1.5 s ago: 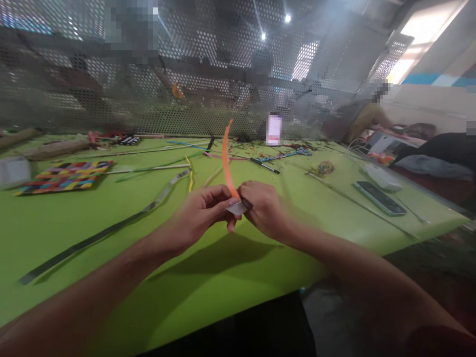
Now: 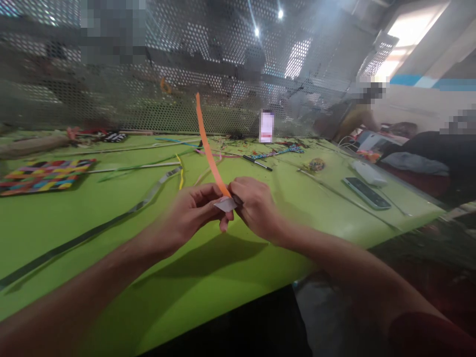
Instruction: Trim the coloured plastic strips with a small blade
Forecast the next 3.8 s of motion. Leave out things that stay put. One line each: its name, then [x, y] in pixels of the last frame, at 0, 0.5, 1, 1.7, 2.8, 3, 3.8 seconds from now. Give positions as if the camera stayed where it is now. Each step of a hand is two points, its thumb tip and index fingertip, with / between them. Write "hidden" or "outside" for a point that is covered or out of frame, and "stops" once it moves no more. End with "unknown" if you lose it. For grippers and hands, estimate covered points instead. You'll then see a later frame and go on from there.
orange plastic strip: [207, 148] [210, 150] [205, 143] [208, 148] [212, 163] [212, 168] [232, 169]
orange utility knife: [236, 200] [236, 200] [235, 199] [236, 200] [244, 182] [238, 194] [263, 122]
left hand: [238, 202]/[233, 211] [243, 206]/[234, 215] [244, 207]/[234, 213] [247, 209]/[236, 215] [237, 194]/[225, 204] [235, 198]/[225, 205] [243, 218]/[233, 225]
right hand: [229, 195]/[234, 207] [231, 194]/[233, 207] [230, 193]/[231, 206] [230, 193]/[232, 206] [226, 188]/[232, 195] [228, 190]/[232, 193] [245, 120]/[242, 118]

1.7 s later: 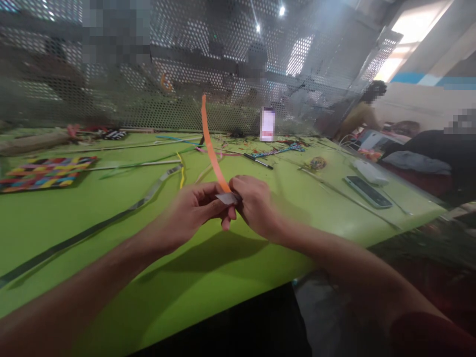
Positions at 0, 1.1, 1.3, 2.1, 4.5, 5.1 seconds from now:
orange plastic strip: [209, 145] [213, 161] [213, 166] [234, 167] [233, 183] [196, 149]
orange utility knife: [237, 198] [245, 180] [239, 192] [265, 120] [328, 117] [233, 194]
left hand: [248, 206]/[237, 213] [238, 191]/[226, 202] [237, 195]/[226, 202] [244, 215]/[234, 222] [212, 218]/[202, 222] [224, 188]/[222, 198]
right hand: [231, 190]/[233, 204] [227, 186]/[233, 193] [229, 187]/[233, 191] [246, 117]/[243, 116] [321, 122]/[326, 125] [223, 193]/[232, 201]

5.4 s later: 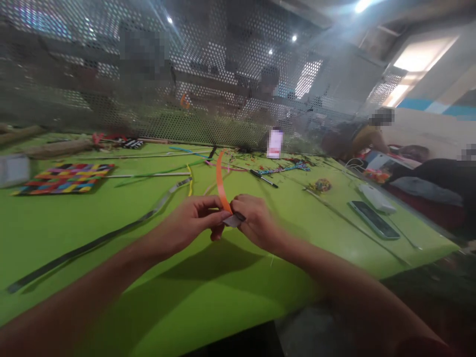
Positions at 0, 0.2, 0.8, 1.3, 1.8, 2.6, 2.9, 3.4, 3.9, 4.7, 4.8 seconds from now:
orange plastic strip: [219, 180] [218, 177] [223, 183] [223, 179] [218, 175] [214, 171] [213, 169] [217, 177] [216, 174] [218, 179] [218, 178]
left hand: [234, 217]/[232, 220] [236, 219]/[232, 220] [234, 215]/[234, 223] [235, 215]/[234, 225] [233, 216]/[234, 223] [241, 222]/[234, 227] [241, 222]/[234, 228] [244, 222]/[237, 229] [244, 223]/[234, 233] [239, 223]/[233, 233] [240, 224]/[234, 233]

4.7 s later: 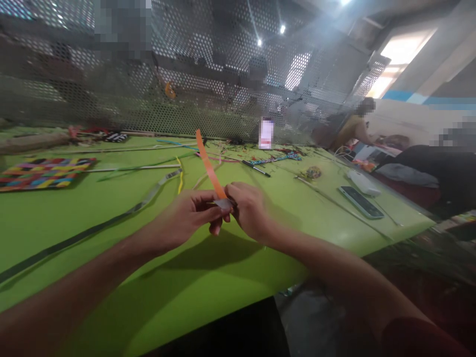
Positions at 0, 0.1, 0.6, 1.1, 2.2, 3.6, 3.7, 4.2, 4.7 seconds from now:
orange plastic strip: [208, 166] [209, 165] [205, 167] [212, 162] [251, 185] [240, 235] [240, 235] [239, 233] [205, 173]
orange utility knife: [231, 203] [231, 204] [239, 186] [232, 198] [338, 73] [322, 155] [323, 155] [340, 131] [280, 195]
left hand: [232, 209]/[227, 219] [233, 210]/[228, 219] [222, 194]/[214, 201] [228, 207]/[218, 211] [228, 256]/[215, 255] [197, 292]/[191, 286] [198, 293]/[192, 287] [204, 292]/[197, 284] [211, 203]/[202, 207]
right hand: [227, 199]/[230, 211] [227, 199]/[230, 211] [226, 187]/[237, 196] [223, 196]/[228, 199] [305, 74]/[326, 72] [311, 164]/[317, 165] [312, 164]/[318, 165] [333, 142]/[334, 142] [270, 196]/[268, 192]

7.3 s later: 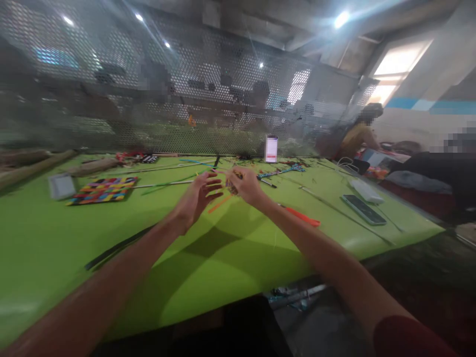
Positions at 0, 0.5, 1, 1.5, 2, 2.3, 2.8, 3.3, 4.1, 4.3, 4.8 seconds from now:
ball of multicoloured plastic shavings: [233, 182] [200, 197] [201, 195] [203, 205] [217, 183] [219, 183] [229, 182] [210, 189] hidden hidden hidden
left hand: [210, 176]/[216, 179] [200, 171]/[221, 176] [201, 171]/[207, 182] [204, 174]/[211, 186] [206, 160]/[224, 169] [220, 157]/[242, 166] [219, 174]/[238, 179] [205, 164]/[228, 167] [219, 171]/[237, 169] [224, 176]/[238, 173] [216, 170]/[220, 174]
right hand: [228, 168]/[232, 180] [195, 192]/[192, 191] [194, 194]/[192, 184] [200, 192]/[197, 188] [213, 179]/[204, 172] [210, 179]/[212, 186] [228, 163]/[225, 179] [209, 184]/[200, 176] [195, 190]/[205, 195] [202, 188]/[207, 193] [206, 184]/[208, 185]

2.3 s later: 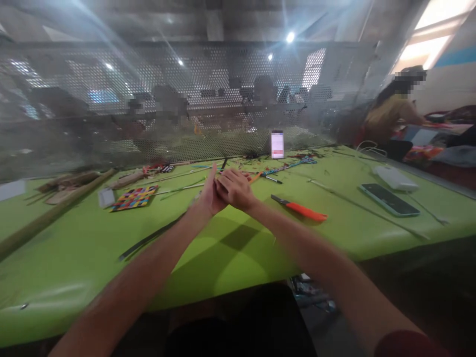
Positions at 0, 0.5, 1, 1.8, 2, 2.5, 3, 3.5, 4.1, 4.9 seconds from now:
ball of multicoloured plastic shavings: [220, 184] [231, 183] [215, 190] hidden hidden hidden hidden hidden [216, 191] [217, 187]
left hand: [220, 160]/[243, 166] [223, 176]/[242, 179] [209, 169]/[230, 168] [222, 173]/[238, 169] [227, 177]/[240, 173] [220, 173]/[223, 176] unknown
right hand: [212, 181]/[217, 188] [229, 165]/[229, 180] [213, 186]/[206, 179] [202, 192]/[213, 196] [208, 190]/[215, 194] [211, 187]/[214, 187] [210, 189]/[213, 189] [211, 190]/[210, 186] [216, 178]/[212, 169] [211, 184]/[210, 183]

